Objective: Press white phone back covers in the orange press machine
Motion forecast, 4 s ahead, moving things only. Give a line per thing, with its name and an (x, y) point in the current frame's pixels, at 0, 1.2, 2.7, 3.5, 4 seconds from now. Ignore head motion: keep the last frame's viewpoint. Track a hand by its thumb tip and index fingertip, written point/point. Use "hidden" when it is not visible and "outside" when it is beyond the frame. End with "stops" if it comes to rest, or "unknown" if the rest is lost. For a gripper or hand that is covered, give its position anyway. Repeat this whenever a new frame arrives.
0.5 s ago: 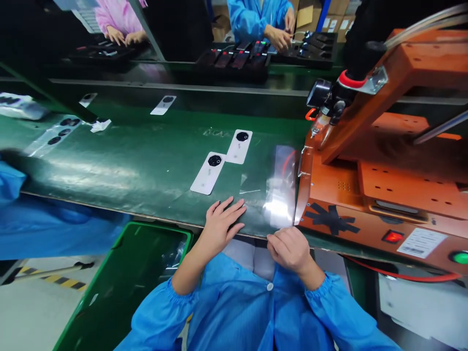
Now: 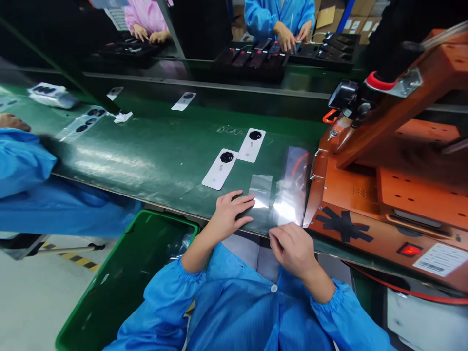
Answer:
white phone back cover: (252, 145) (252, 145) (250, 157) (244, 218) (246, 219)
clear plastic film strip: (260, 191) (271, 192) (281, 195) hidden hidden
left hand: (251, 217)/(255, 203) (266, 237)/(271, 211) (243, 167)/(244, 165) (250, 249)/(239, 220) (251, 255)/(245, 228)
right hand: (273, 233)/(270, 233) (289, 249)/(278, 252) unknown

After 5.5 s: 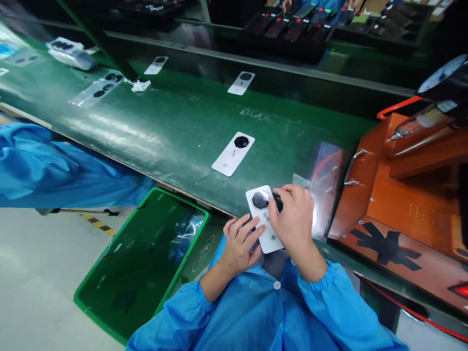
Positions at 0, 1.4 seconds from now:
white phone back cover: (265, 218) outside
right hand: (274, 200)/(273, 194) outside

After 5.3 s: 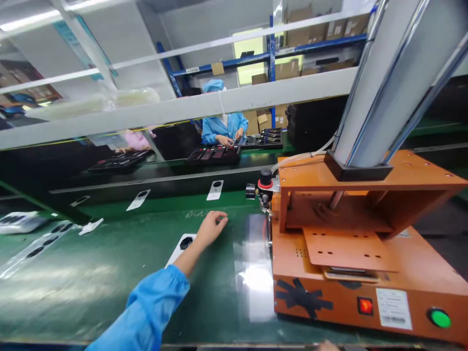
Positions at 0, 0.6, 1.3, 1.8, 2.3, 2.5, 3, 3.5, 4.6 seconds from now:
white phone back cover: (215, 190) (211, 229) (209, 251) (209, 251) (209, 251) (209, 251) (209, 251) (206, 257) (226, 298)
clear plastic film strip: hidden hidden (244, 268) (234, 305) (237, 262) (236, 265) (236, 271) (238, 268) hidden

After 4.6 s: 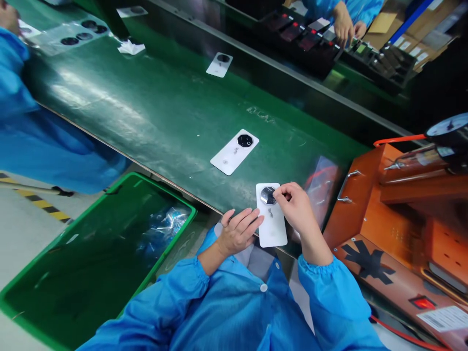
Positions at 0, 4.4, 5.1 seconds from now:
white phone back cover: (271, 214) outside (435, 245)
right hand: (277, 192)/(275, 198) outside outside/(454, 259)

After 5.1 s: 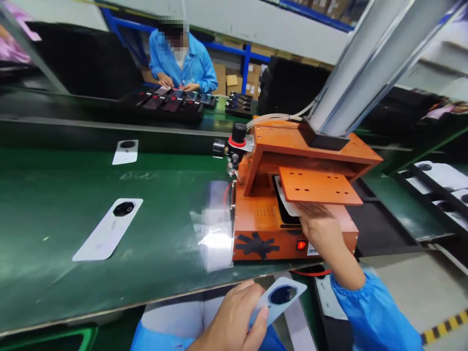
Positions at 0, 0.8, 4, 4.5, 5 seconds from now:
white phone back cover: (276, 299) (275, 288) hidden hidden hidden
white phone back cover: (126, 151) (126, 151) hidden hidden (162, 208)
left hand: (264, 312)/(266, 316) (259, 295)/(263, 296) unknown
right hand: (304, 213)/(291, 203) (288, 226)/(290, 204) unknown

